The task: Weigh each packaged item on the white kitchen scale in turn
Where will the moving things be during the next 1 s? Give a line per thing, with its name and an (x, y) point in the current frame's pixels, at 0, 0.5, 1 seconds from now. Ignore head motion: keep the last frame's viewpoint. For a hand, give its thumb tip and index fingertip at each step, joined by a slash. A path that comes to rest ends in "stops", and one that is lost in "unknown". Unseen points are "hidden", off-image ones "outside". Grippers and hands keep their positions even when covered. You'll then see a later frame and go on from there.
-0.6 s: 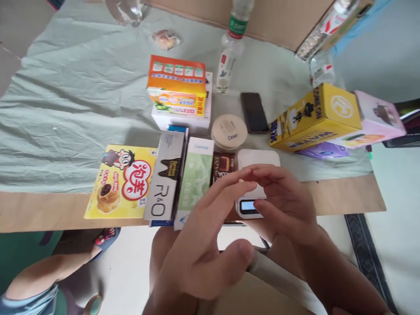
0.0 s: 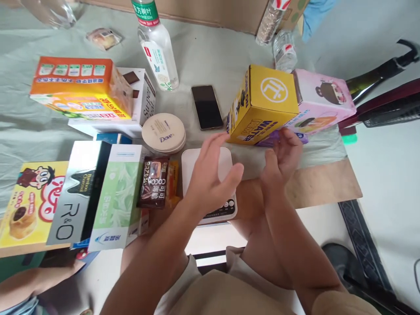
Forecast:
yellow COME ON water box: (261, 107) (262, 106) (269, 111)
left hand: (243, 169)/(232, 136) (252, 159)/(237, 121) (263, 178)/(250, 127)
right hand: (267, 149)/(282, 132) (259, 150)/(281, 119) (265, 161)/(291, 128)

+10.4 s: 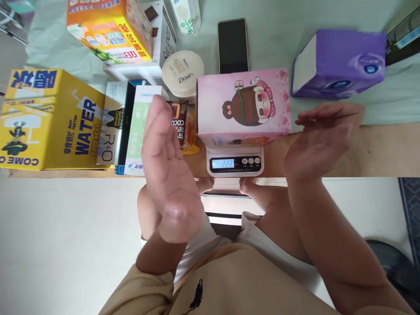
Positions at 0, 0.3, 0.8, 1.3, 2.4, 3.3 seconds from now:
pink cartoon girl box: (243, 107) (243, 107) (232, 106) (219, 117) (110, 90) (110, 90)
purple tissue pack: (339, 66) (339, 66) (339, 66) (339, 66) (339, 66) (346, 56)
left hand: (174, 197)/(179, 117) (194, 161)/(188, 100) (201, 164)/(196, 108) (115, 220)/(147, 114) unknown
right hand: (351, 120)/(318, 116) (322, 120)/(303, 113) (271, 146)/(284, 98) (261, 164)/(308, 95) (112, 148)/(126, 47) (367, 78)/(385, 63)

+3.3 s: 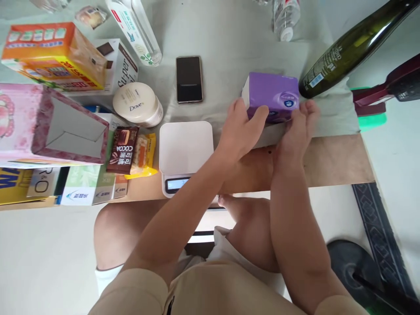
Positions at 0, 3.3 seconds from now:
purple tissue pack: (271, 96) (72, 178)
right hand: (294, 111)/(304, 101) (159, 214)/(202, 135)

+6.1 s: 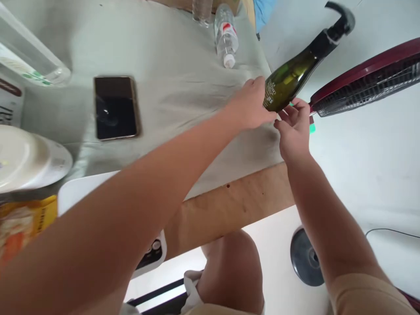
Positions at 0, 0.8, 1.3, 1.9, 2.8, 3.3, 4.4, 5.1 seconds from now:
dark green pump bottle: (297, 74) (358, 63) (55, 258) (87, 221) (87, 221) (87, 221) (87, 221) hidden
left hand: (277, 110)/(265, 95) (298, 153)/(323, 53) outside unknown
right hand: (273, 122)/(289, 103) (247, 201)/(287, 59) outside/(83, 224) (115, 308)/(124, 242) (138, 276)/(145, 228) (133, 280)/(140, 227) outside/(129, 240) outside

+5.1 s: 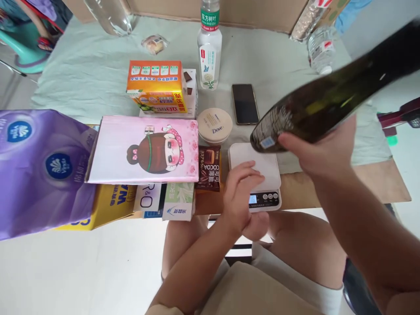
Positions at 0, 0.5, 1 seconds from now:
dark green pump bottle: (318, 103) (218, 62) (210, 73)
left hand: (273, 220)/(268, 180) (271, 205)/(268, 196) (262, 204)/(260, 200)
right hand: (273, 134)/(310, 98) (203, 88)/(220, 53) (213, 94)/(227, 67)

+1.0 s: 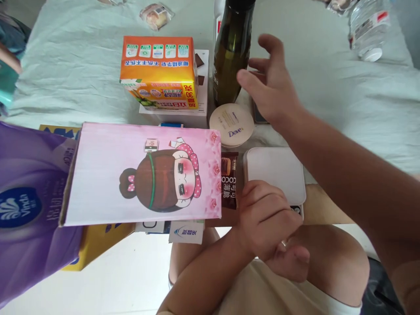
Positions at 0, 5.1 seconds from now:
pink cartoon girl box: (143, 173) (154, 155)
right hand: (233, 85)/(253, 47) (215, 227)/(219, 179)

